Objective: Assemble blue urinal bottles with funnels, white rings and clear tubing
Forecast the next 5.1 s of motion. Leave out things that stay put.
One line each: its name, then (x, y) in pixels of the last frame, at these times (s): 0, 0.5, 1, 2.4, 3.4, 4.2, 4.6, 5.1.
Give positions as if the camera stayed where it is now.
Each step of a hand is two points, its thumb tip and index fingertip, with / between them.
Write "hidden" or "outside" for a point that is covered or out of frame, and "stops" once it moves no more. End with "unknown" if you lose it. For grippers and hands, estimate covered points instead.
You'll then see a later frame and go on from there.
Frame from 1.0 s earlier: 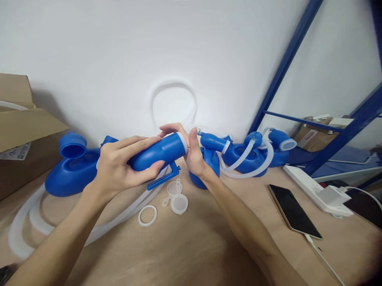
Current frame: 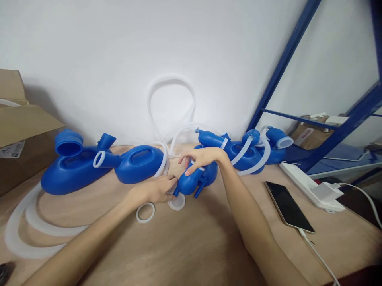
blue funnel with handle: (191, 179) (190, 155) (189, 160) (162, 154) (156, 158) (153, 161) (152, 163) (154, 171)
translucent white cap with tab: (170, 186) (169, 186) (163, 169) (136, 141) (130, 149) (130, 150) (130, 151) (131, 154)
translucent white cap with tab: (177, 203) (170, 197) (167, 217) stops
left hand: (174, 198)/(178, 186) (170, 190)/(172, 183) (167, 160)/(162, 164) (155, 141)/(151, 119) (157, 150)/(157, 126) (152, 144)/(151, 141) (151, 146)/(149, 149) (154, 149)/(152, 155)
right hand: (186, 177)/(179, 165) (194, 154)/(188, 117) (188, 161)/(179, 118) (161, 160)/(159, 138) (158, 171)/(160, 115) (158, 175)/(155, 128) (155, 180)/(157, 144) (155, 163)/(158, 149)

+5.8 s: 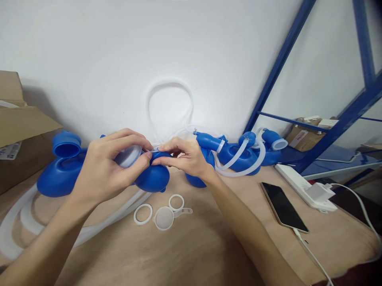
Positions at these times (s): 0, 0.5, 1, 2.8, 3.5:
blue funnel with handle: (152, 174) (151, 175) (147, 180) hidden (93, 197)
left hand: (151, 153)/(152, 154) (152, 152)/(153, 154) (149, 154)/(144, 163) unknown
right hand: (153, 166)/(157, 155) (152, 166)/(159, 153) (151, 170)/(159, 159) (182, 171)/(179, 161) (173, 180)/(176, 177)

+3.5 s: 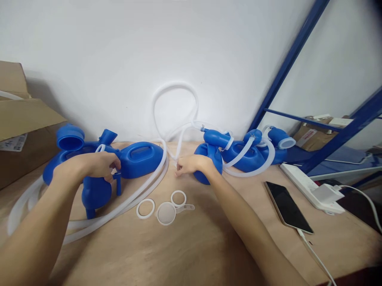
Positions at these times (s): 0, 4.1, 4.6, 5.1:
blue funnel with handle: (97, 190) (110, 181) stops
long clear tube with white connector: (118, 211) (125, 262) (111, 219) (137, 240)
left hand: (110, 176)/(120, 169) (57, 137)/(58, 135) unknown
right hand: (176, 176)/(178, 173) (153, 157)/(152, 127) (131, 146)/(139, 130) (136, 150)/(145, 141)

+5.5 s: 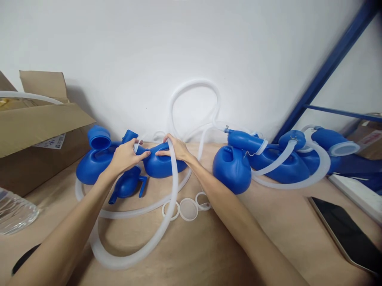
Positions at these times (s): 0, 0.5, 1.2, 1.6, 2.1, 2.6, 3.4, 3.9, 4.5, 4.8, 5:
long clear tube with white connector: (149, 248) (139, 235) (143, 228) (145, 231) (150, 237) (152, 240) (147, 235) (147, 236) (148, 238) (150, 239) (153, 227)
left hand: (150, 151)/(142, 144) (149, 152)/(147, 146) (148, 148)/(144, 149) (147, 146)/(142, 148) (146, 145)/(149, 139) (154, 148)/(150, 150) (153, 148)/(149, 153) (151, 149)/(150, 153) (151, 147)/(149, 151) (150, 148)/(148, 149) (149, 146)/(148, 141)
right hand: (157, 152)/(163, 143) (157, 152)/(164, 143) (157, 152)/(164, 143) (157, 152)/(164, 143) (158, 151)/(165, 143) (158, 151)/(164, 144) (157, 152)/(164, 144) (157, 151)/(165, 144) (158, 151)/(164, 144) (159, 149)/(164, 141) (164, 134)/(166, 124)

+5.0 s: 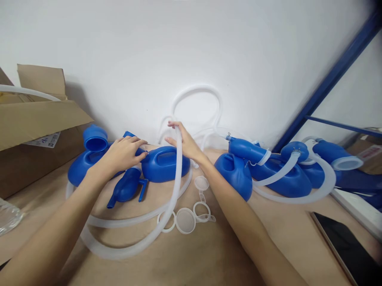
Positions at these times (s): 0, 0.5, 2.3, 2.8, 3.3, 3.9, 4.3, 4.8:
blue funnel with handle: (128, 187) (128, 187) hidden (137, 176) (123, 129) (129, 134) (126, 147) (128, 141)
translucent white cap with tab: hidden hidden hidden (156, 163) (73, 110) (84, 126) (83, 147) (83, 140)
long clear tube with white connector: (146, 241) (190, 224) (263, 241) (259, 242) (260, 242) (264, 244) (262, 245) (259, 239)
left hand: (148, 150)/(147, 144) (126, 112)/(134, 111) unknown
right hand: (164, 139)/(167, 127) (191, 187)/(175, 220) (197, 133)/(195, 142) (185, 138)/(179, 140) (180, 148)/(173, 143) (193, 132)/(192, 141) (186, 132)/(190, 146) (185, 138)/(184, 149)

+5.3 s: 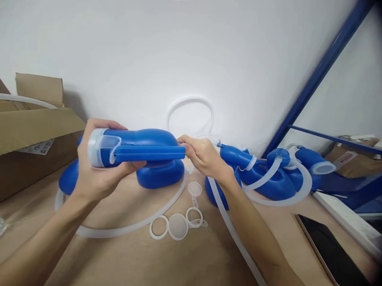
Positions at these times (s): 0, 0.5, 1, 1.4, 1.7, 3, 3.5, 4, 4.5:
blue funnel with handle: (126, 142) (128, 137) (133, 144) (134, 145) (134, 144) (156, 151) stops
translucent white cap with tab: (84, 142) (83, 137) (96, 145) (97, 146) (97, 144) hidden hidden (154, 160) (154, 160)
long clear tube with white connector: (236, 238) (242, 239) (240, 237) (237, 237) (239, 237) (242, 229) (253, 229) (253, 230) (264, 229)
right hand: (178, 143)/(172, 148) (180, 146)/(177, 132) (175, 147)/(175, 138) (171, 149)/(176, 140) (170, 150)/(171, 137) (169, 149)/(170, 139) (170, 151)/(171, 144) (180, 144)/(176, 153) (165, 156)/(163, 154)

